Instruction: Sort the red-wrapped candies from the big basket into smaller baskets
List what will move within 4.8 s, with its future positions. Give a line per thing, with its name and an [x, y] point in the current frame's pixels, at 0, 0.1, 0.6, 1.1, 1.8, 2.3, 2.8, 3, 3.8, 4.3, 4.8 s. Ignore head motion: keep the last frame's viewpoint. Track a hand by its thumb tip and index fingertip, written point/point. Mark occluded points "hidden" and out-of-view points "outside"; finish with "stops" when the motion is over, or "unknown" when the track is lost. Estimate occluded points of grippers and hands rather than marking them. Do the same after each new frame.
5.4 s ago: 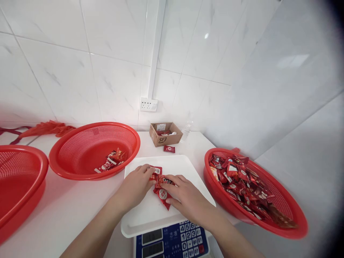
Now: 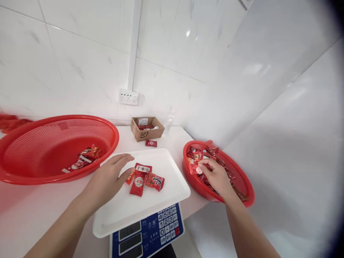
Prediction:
small orange-red candy: [130, 177] [130, 177] [130, 177] [130, 177] hidden hidden [125, 180] [125, 183] hidden hidden [125, 179]
large red candy packet with black lettering: [155, 182] [155, 182] [155, 182] [151, 186] [148, 184] [148, 182] [150, 178] [148, 181] [151, 181] [153, 185] [150, 184]
red candy with white round logo: [197, 170] [181, 171] [161, 163] [161, 174] hidden hidden hidden hidden [157, 176] stops
small red and gold candy: [193, 159] [180, 157] [151, 165] [151, 165] [150, 165] [148, 163] stops
left hand: [131, 167]/[132, 159] [131, 168]/[132, 159] [129, 175]/[135, 164] [130, 182]/[136, 167] [130, 186]/[138, 172] [126, 187]/[137, 170] [129, 183]/[135, 174] [130, 187]/[138, 176] [146, 187]/[147, 164] [159, 195]/[160, 174] [132, 190]/[131, 168]
right hand: [199, 165]/[197, 165] [185, 166]/[183, 167] [167, 160]/[164, 159] [155, 181]/[153, 164] [149, 186]/[149, 165] [149, 184]/[145, 166] [152, 180]/[147, 165] [148, 183]/[145, 167] [183, 174]/[181, 164] [188, 175]/[179, 168] [163, 181]/[158, 162]

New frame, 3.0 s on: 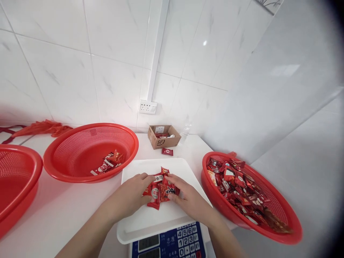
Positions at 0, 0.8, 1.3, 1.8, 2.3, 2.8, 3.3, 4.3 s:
small orange-red candy: [147, 191] hidden hidden [146, 186] [151, 188] [157, 190] [188, 225] [209, 195]
red candy with white round logo: [155, 196] hidden hidden [152, 192] [158, 182] stops
left hand: [152, 195]/[158, 184] [167, 197]/[167, 173] [180, 208]/[180, 185] [153, 199]/[151, 175] [155, 188]/[153, 170] [159, 186]/[160, 187] [190, 223]/[193, 210] [174, 243]/[177, 215]
right hand: [169, 193]/[164, 175] [206, 188]/[202, 176] [211, 190]/[199, 180] [184, 194]/[178, 172] [174, 202]/[168, 179] [171, 203]/[164, 184] [182, 234]/[170, 221] [198, 200]/[193, 199]

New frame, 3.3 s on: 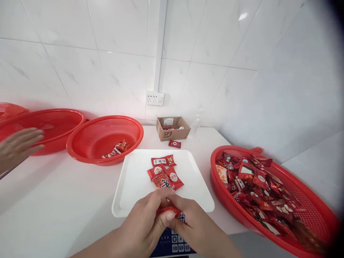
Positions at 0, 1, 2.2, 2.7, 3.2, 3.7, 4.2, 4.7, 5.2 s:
small orange-red candy: [169, 211] [206, 189] [216, 182] [221, 178] [222, 179] [222, 179] [220, 180] stops
red candy with white rectangular label: [159, 161] [159, 161] [159, 161] [159, 161] [157, 162] [153, 147] [149, 133] hidden hidden
red candy with white round logo: [174, 178] [174, 178] [174, 178] [174, 178] [175, 179] [181, 176] [181, 176] [181, 176] [185, 177]
small red plastic basket: [46, 130] [46, 130] [131, 131] [128, 130] stops
left hand: [170, 209]/[178, 198] [145, 222]/[153, 199] [126, 149]/[125, 147] [130, 145]/[126, 149] [179, 188]/[177, 163] [177, 185]/[176, 166] [158, 133]/[153, 131] [169, 154]/[167, 143] [187, 181]/[183, 174]
right hand: [161, 218]/[154, 205] [192, 192]/[189, 190] [207, 184]/[206, 180] [212, 179]/[210, 176] stops

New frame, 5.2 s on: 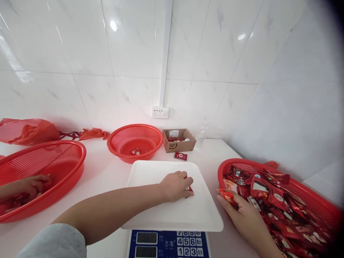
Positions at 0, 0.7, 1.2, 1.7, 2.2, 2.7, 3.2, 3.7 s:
small orange-red candy: [227, 195] [226, 198] [200, 182] [159, 184] [156, 185] [157, 193] [161, 187] [165, 189]
left hand: [193, 196]/[189, 188] [137, 141]/[136, 138] [122, 173]/[124, 174] [120, 175]/[122, 178] [119, 175]/[122, 178] [117, 179]/[122, 182] [119, 180]/[123, 181] [148, 191]/[154, 188]
right hand: [219, 196]/[217, 192] [219, 197]/[217, 193] [199, 184]/[195, 177] [161, 190]/[158, 180] [160, 186]/[155, 190] [158, 185]/[156, 193] [158, 180]/[161, 178] [164, 185]/[161, 185]

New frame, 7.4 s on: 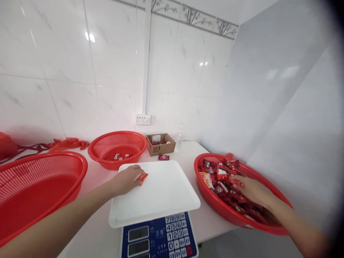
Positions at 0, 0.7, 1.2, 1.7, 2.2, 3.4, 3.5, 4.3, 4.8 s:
red candy with white dots: hidden hidden hidden [224, 176] [163, 176] [158, 174] [158, 174] [160, 175] [163, 181]
small dark red candy: hidden hidden hidden hidden hidden [153, 187] [153, 188] [145, 189] [145, 189]
red candy with white lettering: hidden hidden hidden hidden [151, 182] [148, 192] [148, 191] [148, 190] [158, 191]
left hand: [140, 181]/[145, 176] [143, 187]/[148, 179] [141, 185]/[145, 171] [139, 185]/[142, 168] [149, 193]/[151, 173] [148, 193]/[148, 190] [148, 196]/[148, 191] [148, 195]/[151, 182] [165, 196]/[165, 177]
right hand: [236, 182]/[230, 181] [225, 207]/[213, 199] unknown

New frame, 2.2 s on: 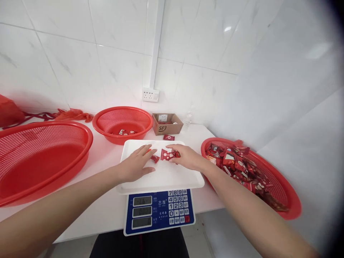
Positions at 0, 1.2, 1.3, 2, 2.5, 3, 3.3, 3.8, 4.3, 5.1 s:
small dark red candy: hidden [157, 164] [157, 164] [149, 164] stops
red candy with white lettering: [155, 158] [152, 167] [152, 167] [152, 166] [161, 167] [162, 166] [154, 162] [137, 157] [137, 166] [130, 176]
bunch of red and yellow candies: hidden hidden hidden hidden hidden hidden hidden hidden [201, 138] [158, 151]
left hand: [153, 168]/[155, 151] [152, 168]/[152, 166] [152, 171]/[152, 167] [151, 170]/[155, 159] [169, 173]/[170, 155] [164, 168]/[164, 167] [161, 158]/[160, 160] [131, 156]/[138, 156] [133, 163]/[138, 166] [127, 171]/[134, 176]
right hand: [170, 161]/[165, 148] [162, 166]/[156, 163] [162, 166]/[156, 164] [168, 164]/[162, 154] [216, 163]/[209, 154] [221, 180]/[213, 175] [224, 173]/[220, 175] [231, 167]/[226, 165] [201, 143]/[198, 138] [167, 166]/[158, 150]

